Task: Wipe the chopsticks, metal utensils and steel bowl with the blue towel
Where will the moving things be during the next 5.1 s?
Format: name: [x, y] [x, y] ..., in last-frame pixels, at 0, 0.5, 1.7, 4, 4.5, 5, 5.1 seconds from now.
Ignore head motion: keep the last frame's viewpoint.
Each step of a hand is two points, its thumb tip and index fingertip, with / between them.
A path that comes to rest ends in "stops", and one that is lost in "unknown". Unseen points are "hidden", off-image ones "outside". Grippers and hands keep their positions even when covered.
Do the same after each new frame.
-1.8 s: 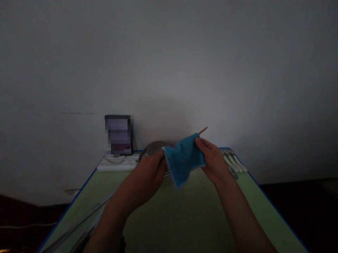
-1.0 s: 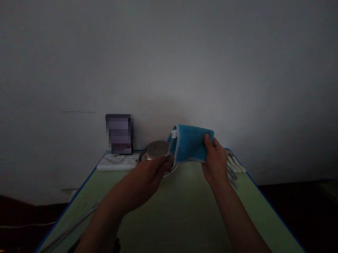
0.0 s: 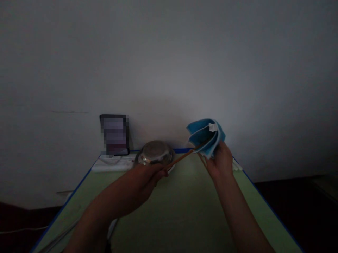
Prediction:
blue towel: [206, 137] [202, 155] [176, 152] [203, 152] [223, 148] [209, 155] [224, 151]
wooden chopstick: [178, 160] [161, 167] [205, 133] hidden [199, 168] [194, 172] [201, 174]
left hand: [164, 173]/[168, 177] [144, 179]/[149, 173] [156, 171]/[163, 172] unknown
right hand: [218, 133]/[212, 135] [213, 140]/[208, 139] [192, 138]/[186, 139] [204, 142]/[209, 148] [220, 139]/[224, 144] [209, 142]/[212, 149] [219, 139]/[222, 147]

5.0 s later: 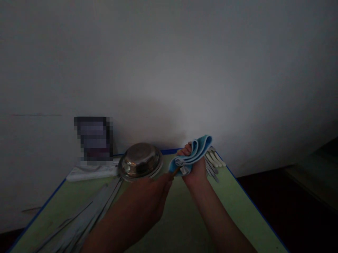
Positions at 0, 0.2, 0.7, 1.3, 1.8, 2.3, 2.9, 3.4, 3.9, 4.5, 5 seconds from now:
blue towel: [192, 155] [205, 150] [192, 155] [209, 148] [209, 147] [171, 169] [166, 221] [165, 195] [168, 205] [148, 214] [148, 214]
wooden chopstick: [175, 172] [182, 174] [210, 129] [174, 185] [168, 187] [154, 176] [200, 180] [191, 171] [203, 181] stops
steel table knife: [71, 219] [71, 219] [71, 219] [71, 219] [71, 219] [71, 219] [71, 219] [71, 219] [71, 219] [71, 219] [53, 246]
left hand: [170, 183]/[177, 180] [174, 188]/[170, 200] [173, 180]/[174, 185] [157, 211]/[154, 222] [150, 206]/[141, 223] [152, 194]/[145, 208] [186, 204]/[177, 213] [178, 215]/[173, 212] [161, 227]/[156, 223] [73, 216]/[76, 206] [80, 219]/[81, 210]
right hand: [192, 142]/[194, 149] [200, 139]/[203, 146] [190, 143]/[193, 151] [206, 140]/[210, 145] [208, 140]/[212, 144] [181, 157]/[176, 156] [199, 172]/[192, 173] [194, 177]/[193, 172] [178, 196]/[174, 192] [161, 219]/[157, 202] [161, 217]/[157, 202]

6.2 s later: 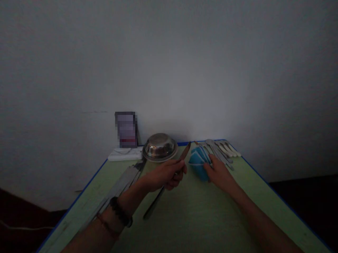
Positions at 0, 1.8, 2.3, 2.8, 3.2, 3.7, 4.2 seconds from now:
blue towel: [200, 162] hidden [192, 174] [190, 169] [192, 171] [194, 171] [195, 170]
steel table knife: [168, 179] [181, 161] [173, 159] [172, 160] [174, 160] [175, 162] [176, 163]
left hand: [186, 161]/[184, 172] [173, 175]/[171, 186] [171, 173]/[168, 183] [171, 173]/[174, 185] [171, 174]/[177, 179] [172, 174]/[178, 174] [172, 176]/[179, 178]

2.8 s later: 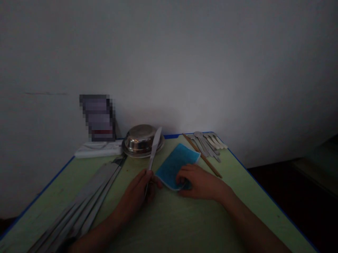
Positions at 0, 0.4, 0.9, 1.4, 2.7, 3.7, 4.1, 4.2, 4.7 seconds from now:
blue towel: [176, 166] [178, 168] [181, 167] [182, 166] [184, 166] [171, 169] [187, 159] stops
steel table knife: [151, 162] [154, 161] [155, 163] [157, 164] [167, 168] [194, 154] [173, 184] stops
left hand: [154, 171]/[158, 185] [155, 173]/[162, 178] [155, 173]/[163, 171] [155, 175]/[165, 175] [160, 182]/[163, 192] [167, 193]/[167, 205] [169, 195]/[165, 208] [169, 196]/[165, 209] [169, 193]/[166, 204]
right hand: [180, 195]/[178, 186] [188, 178]/[183, 175] [191, 182]/[187, 179] [184, 177]/[185, 181] [189, 154]/[191, 157] [178, 160]/[174, 158] [195, 151]/[189, 153] stops

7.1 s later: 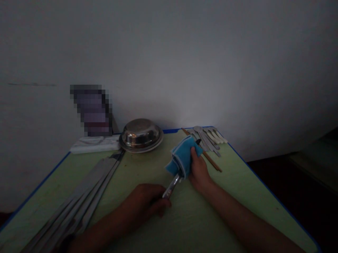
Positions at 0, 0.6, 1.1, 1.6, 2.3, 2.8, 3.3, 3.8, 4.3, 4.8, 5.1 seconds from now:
blue towel: [183, 156] [172, 160] [177, 154] [172, 160] [172, 160] [189, 151] [184, 151] [180, 149] [178, 151] [177, 156] [175, 158]
steel table knife: [173, 183] [163, 178] [166, 178] [164, 182] [191, 140] [171, 175] [167, 175] [165, 171] [166, 176] [168, 179] [166, 183]
left hand: [170, 202]/[164, 212] [163, 184]/[160, 199] [165, 187]/[160, 204] [166, 188]/[161, 202] [164, 181]/[159, 198] [164, 190]/[154, 204] [163, 186]/[162, 199] [159, 179]/[161, 189] [162, 184]/[159, 199] [165, 189]/[162, 201] [165, 186]/[160, 202]
right hand: [193, 147]/[186, 149] [176, 159]/[173, 155] [181, 160]/[179, 148] [171, 165]/[170, 160] [165, 172]/[169, 160] [188, 147]/[186, 146] [180, 154]/[181, 148] [185, 156]/[185, 145] [193, 147]/[188, 146] [183, 150]/[182, 146] [183, 149]/[179, 148]

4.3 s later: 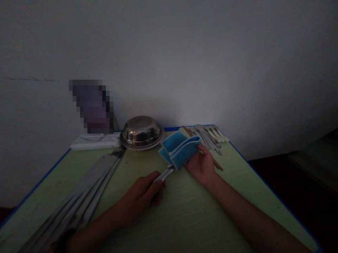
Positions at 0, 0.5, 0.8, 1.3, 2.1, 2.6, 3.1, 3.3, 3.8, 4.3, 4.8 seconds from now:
blue towel: [180, 149] [179, 153] [177, 156] [178, 157] [174, 158] [174, 160] [174, 159] [175, 157] [174, 162] [189, 165] [185, 158]
steel table knife: [167, 173] [169, 176] [168, 180] [170, 180] [169, 182] [168, 183] [166, 176] [165, 173] [163, 175] [164, 154] [164, 154]
left hand: [163, 181]/[160, 196] [166, 187]/[163, 198] [167, 183]/[161, 199] [170, 187]/[162, 200] [169, 188]/[163, 200] [170, 188]/[164, 200] [167, 181]/[164, 197] [163, 175]/[163, 192] [163, 173]/[162, 192] [156, 166]/[159, 177] [157, 166]/[160, 173]
right hand: [194, 145]/[190, 144] [185, 148]/[183, 144] [185, 147]/[181, 146] [187, 145]/[183, 147] [190, 144]/[184, 146] [188, 145]/[183, 146] [187, 144]/[183, 145] [191, 142]/[195, 135] [186, 154]/[187, 135] [200, 147]/[195, 146] [181, 166]/[181, 167]

